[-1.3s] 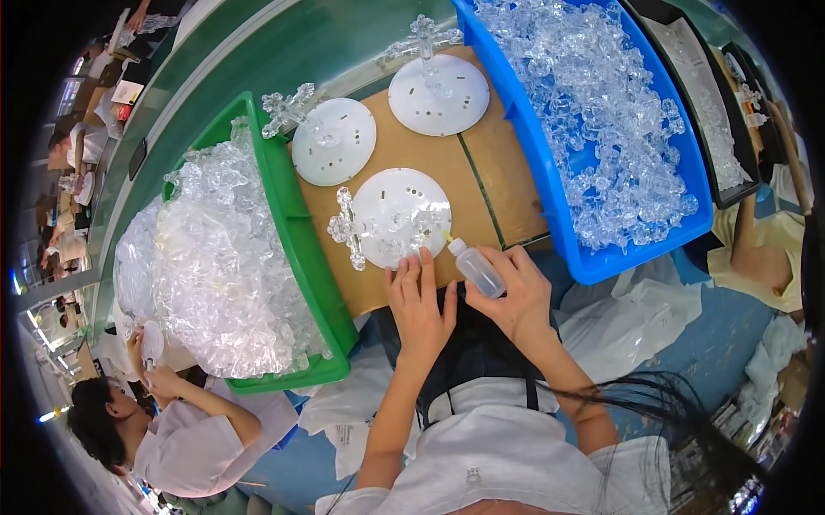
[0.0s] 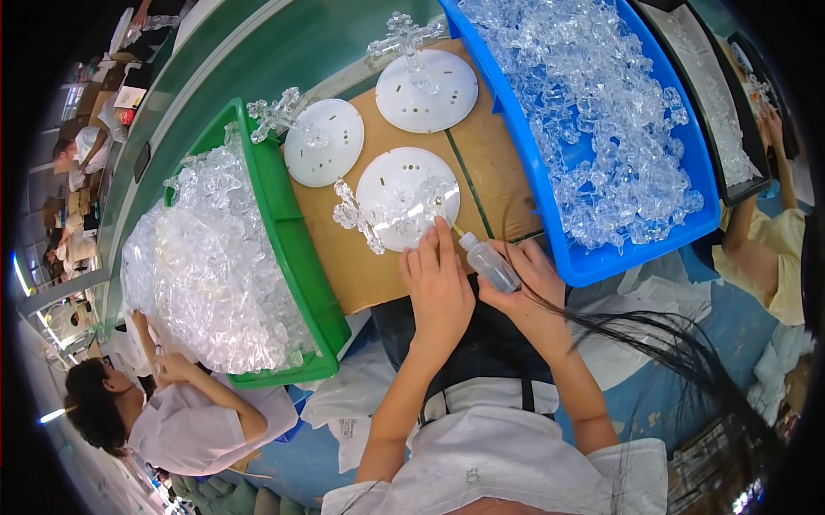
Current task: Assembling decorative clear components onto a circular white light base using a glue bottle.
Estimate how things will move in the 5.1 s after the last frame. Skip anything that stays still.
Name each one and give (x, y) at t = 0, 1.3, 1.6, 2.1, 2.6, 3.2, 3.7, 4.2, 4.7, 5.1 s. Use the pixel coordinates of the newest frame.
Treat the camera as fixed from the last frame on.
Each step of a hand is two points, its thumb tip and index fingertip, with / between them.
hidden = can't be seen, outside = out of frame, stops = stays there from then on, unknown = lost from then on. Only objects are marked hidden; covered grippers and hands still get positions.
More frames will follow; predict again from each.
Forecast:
small glue bottle with yellow nozzle: (490, 264) (479, 278) (471, 284) (480, 282) (492, 195) (503, 195) stops
round white light base with clear cross: (407, 198) (415, 198) (416, 199) (416, 201) (406, 206) (362, 224) (230, 23) (111, 116) stops
round white light base with clear cross: (324, 142) (324, 142) (324, 142) (324, 142) (324, 142) (324, 142) (324, 142) (324, 142) (324, 142) (345, 190)
clear plastic decorative piece: hidden hidden hidden hidden hidden hidden hidden hidden (243, 133) (295, 172)
left hand: (455, 266)/(437, 220) (420, 278)/(416, 249) (420, 280)/(422, 254) (422, 281)/(424, 254) (380, 271)/(367, 246) (392, 316)/(388, 298) (337, 334)/(327, 317) (343, 333)/(332, 315) (393, 197)/(357, 178) (418, 237)/(389, 213)
right hand: (489, 280)/(493, 247) (472, 296)/(484, 261) (474, 299)/(480, 268) (482, 295)/(490, 261) (482, 211)/(513, 181) (396, 237)/(395, 206) outside (284, 114)/(265, 79) (271, 150)/(267, 139) (304, 182)/(281, 161)

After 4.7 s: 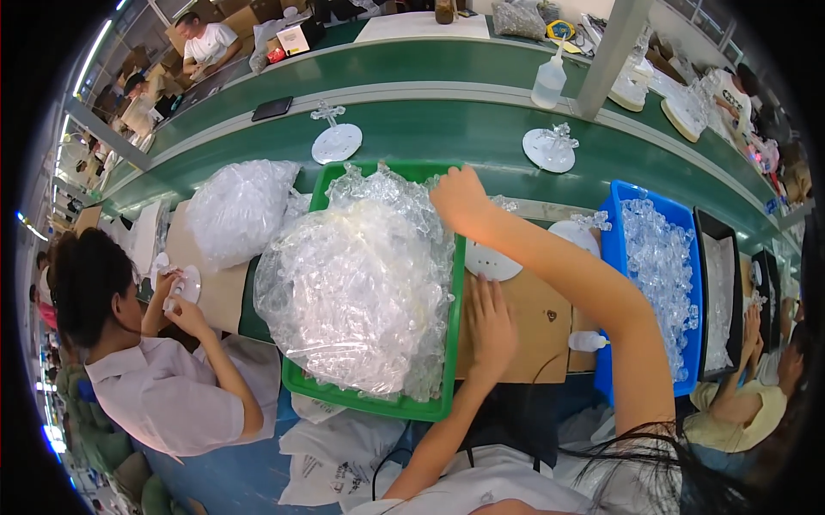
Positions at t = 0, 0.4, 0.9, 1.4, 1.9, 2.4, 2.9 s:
round white light base with clear cross: (494, 254) (496, 288) (501, 309) stops
clear plastic decorative piece: (436, 188) (525, 270) (521, 324) (498, 316) stops
left hand: (510, 309)/(495, 282) (512, 344)/(502, 318) (504, 363)/(504, 337) (510, 364)/(509, 340) (510, 366)/(507, 336) (507, 363)/(509, 341) (507, 361)/(507, 344)
right hand: (449, 219)/(451, 208) (528, 281)/(517, 256) (520, 333)/(529, 311) (495, 324)/(504, 309) stops

